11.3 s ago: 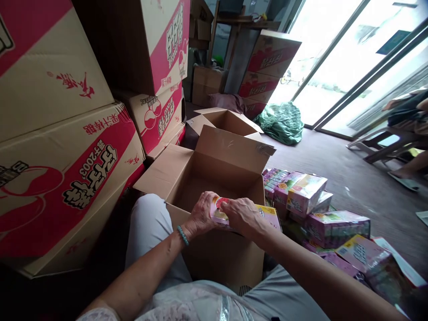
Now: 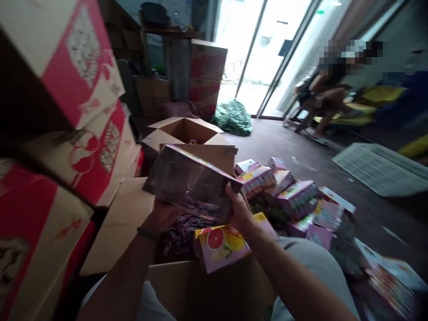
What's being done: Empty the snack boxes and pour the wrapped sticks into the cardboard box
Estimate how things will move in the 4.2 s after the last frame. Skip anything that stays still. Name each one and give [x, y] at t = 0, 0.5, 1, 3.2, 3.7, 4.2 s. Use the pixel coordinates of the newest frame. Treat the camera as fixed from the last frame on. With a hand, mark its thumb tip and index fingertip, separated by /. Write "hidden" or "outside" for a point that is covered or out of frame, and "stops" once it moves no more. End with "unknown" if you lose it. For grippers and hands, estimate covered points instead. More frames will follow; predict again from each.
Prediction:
pink and yellow snack box: [194, 181] [344, 256] outside hidden hidden hidden
pink and yellow snack box: [233, 243] [233, 243] [233, 243] [186, 186] [188, 185] [186, 176]

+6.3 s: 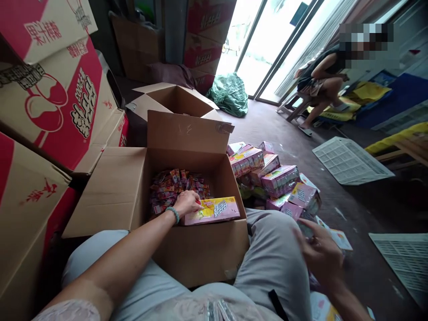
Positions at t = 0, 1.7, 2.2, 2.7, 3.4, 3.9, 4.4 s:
pink and yellow snack box: [212, 210] [182, 173] [187, 173] [189, 149] [175, 145] hidden hidden
left hand: [202, 208]/[198, 207] [159, 149]/[174, 155] [152, 155]/[168, 159] [138, 148]/[154, 153] [126, 129]/[159, 134] [162, 146]/[170, 160] [178, 156]/[174, 165]

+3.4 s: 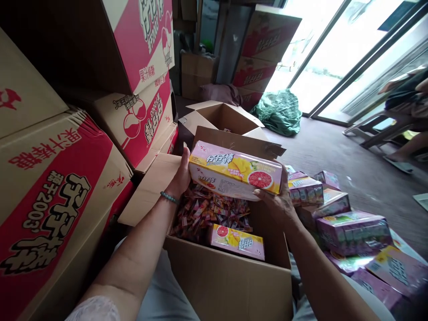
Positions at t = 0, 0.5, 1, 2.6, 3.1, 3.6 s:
pink and yellow snack box: [237, 242] [237, 242] [237, 242] [236, 199] [230, 193] [231, 174]
left hand: [184, 143]/[208, 149] [208, 161]/[212, 175] [221, 173]/[215, 180] [212, 164]/[231, 170] [204, 169]/[216, 171] [197, 167]/[213, 164]

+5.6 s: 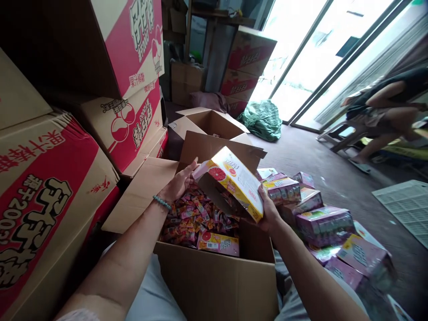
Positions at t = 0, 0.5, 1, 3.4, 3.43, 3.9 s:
pink and yellow snack box: [219, 243] [219, 243] [219, 243] [227, 204] [226, 204] [216, 190]
left hand: [198, 161]/[208, 165] [206, 174]/[202, 181] [209, 174]/[205, 182] [203, 173]/[216, 181] [202, 174]/[214, 181] [189, 171]/[205, 176]

